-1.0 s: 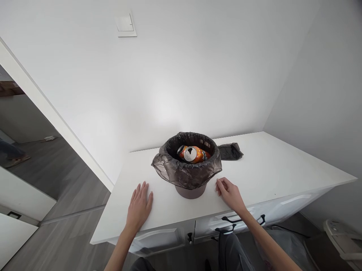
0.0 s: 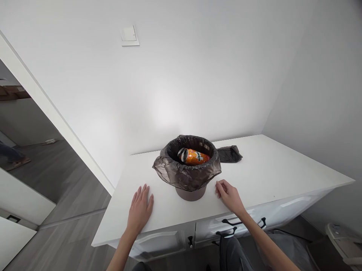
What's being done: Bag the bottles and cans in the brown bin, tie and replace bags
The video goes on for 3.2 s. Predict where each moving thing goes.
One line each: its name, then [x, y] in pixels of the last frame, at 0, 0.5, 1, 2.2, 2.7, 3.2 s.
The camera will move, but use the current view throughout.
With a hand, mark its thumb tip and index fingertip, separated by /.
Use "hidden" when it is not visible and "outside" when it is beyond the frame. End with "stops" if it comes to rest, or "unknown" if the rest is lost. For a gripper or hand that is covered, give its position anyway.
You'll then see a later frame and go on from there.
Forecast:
translucent dark trash bag with bottles and cans: [188, 163] [188, 163] [190, 153] [181, 124] [103, 146] [130, 205]
left hand: [153, 196]/[149, 187] [154, 182]/[157, 179] [166, 142]/[165, 145] unknown
right hand: [217, 182]/[217, 190] [225, 160]/[219, 171] [218, 133]/[228, 138] [227, 69]/[235, 85] [176, 40]/[197, 66] [192, 157]/[205, 169]

